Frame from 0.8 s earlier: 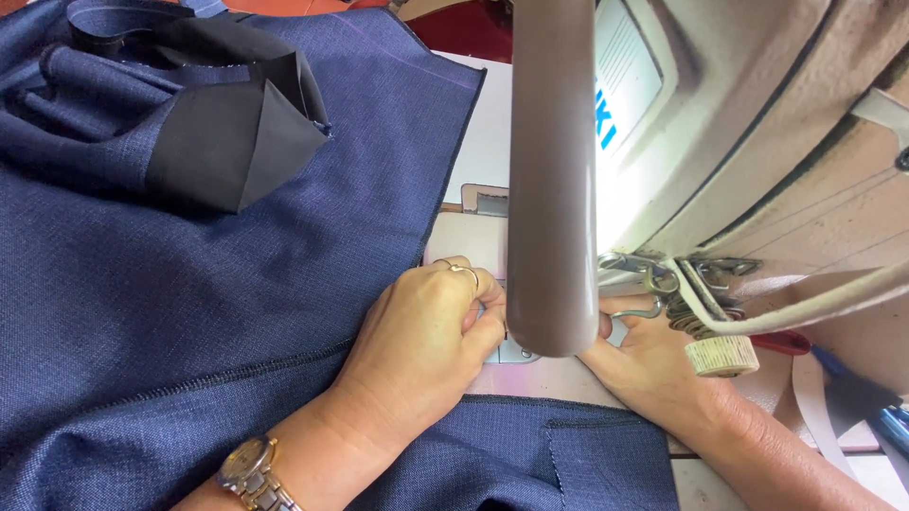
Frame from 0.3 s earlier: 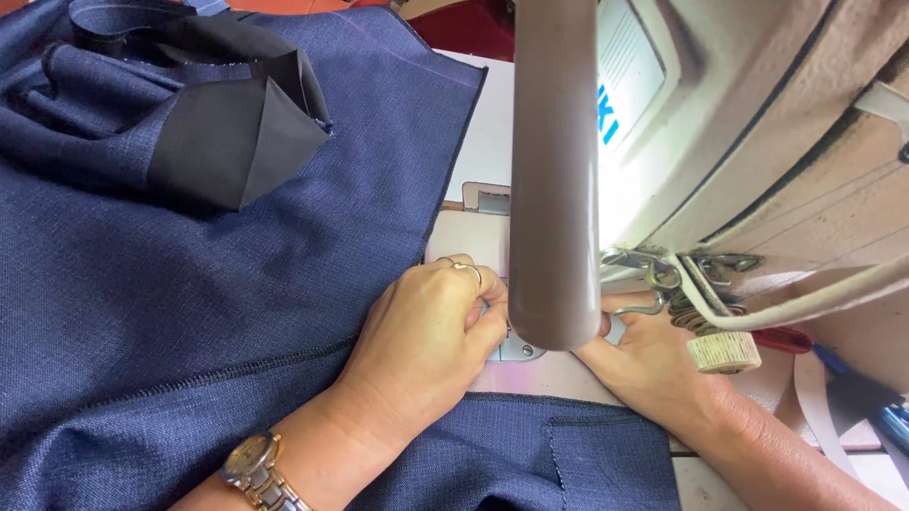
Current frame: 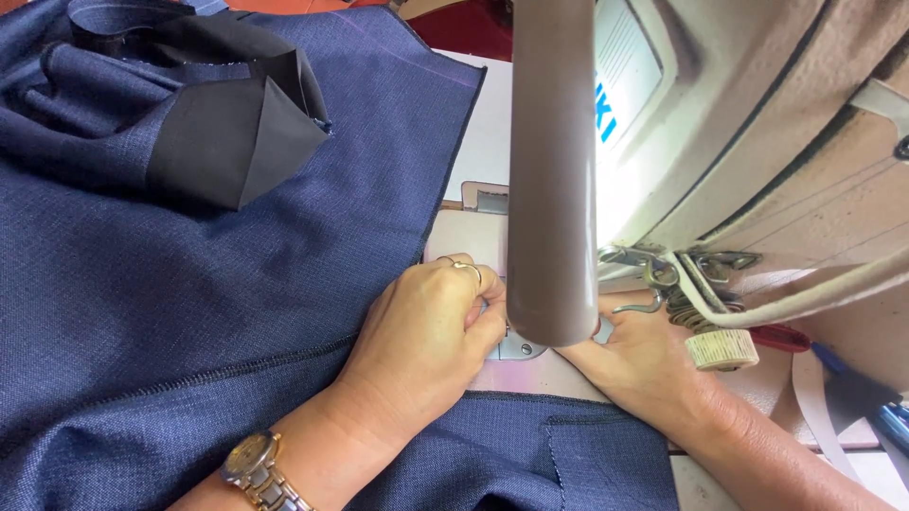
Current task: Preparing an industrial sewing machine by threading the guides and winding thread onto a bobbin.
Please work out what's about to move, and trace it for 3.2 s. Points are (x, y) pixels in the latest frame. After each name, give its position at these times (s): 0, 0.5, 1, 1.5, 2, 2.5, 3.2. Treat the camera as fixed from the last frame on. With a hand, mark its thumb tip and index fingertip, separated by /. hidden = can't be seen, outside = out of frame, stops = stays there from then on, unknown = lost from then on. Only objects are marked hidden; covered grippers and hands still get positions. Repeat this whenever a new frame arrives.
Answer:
thin dark sewing thread: (507, 312) (510, 318) (509, 328) (548, 340) (584, 356) (609, 359) (492, 324)
left hand: (497, 304)/(493, 321) (499, 311)/(500, 318) (459, 303)/(457, 315) (522, 401)/(539, 406) (617, 423)/(645, 417) (670, 429)/(667, 436) (533, 362)/(544, 345)
right hand: (545, 321)/(552, 334) (542, 328)/(566, 345) (682, 300)/(653, 325) (750, 342)/(750, 355) outside outside outside

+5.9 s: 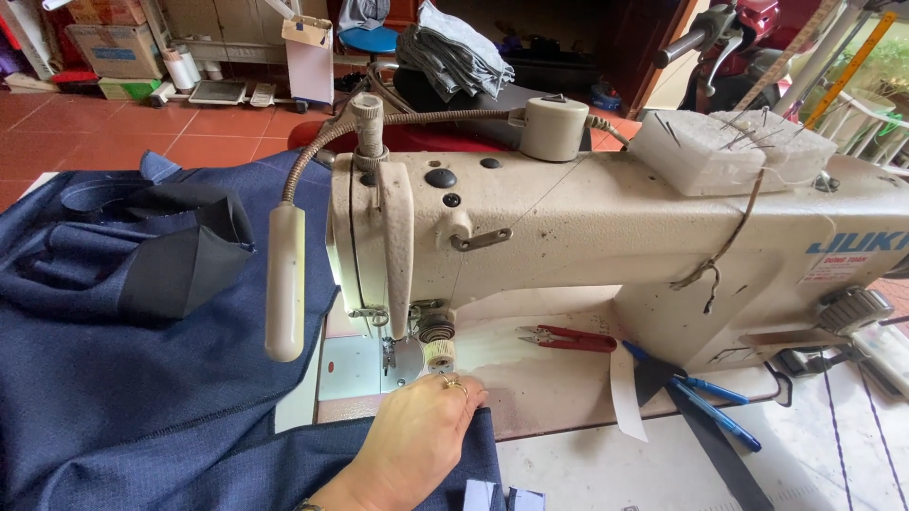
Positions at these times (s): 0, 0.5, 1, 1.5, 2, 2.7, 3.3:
thin dark sewing thread: (429, 373) (440, 385) (437, 402) (436, 401) (428, 393) (456, 397) hidden
left hand: (473, 396)/(472, 412) (506, 428)/(494, 435) (477, 477)/(484, 472) (515, 503)/(498, 487) (519, 501)/(493, 484) (506, 481)/(489, 487) (487, 442)/(486, 443)

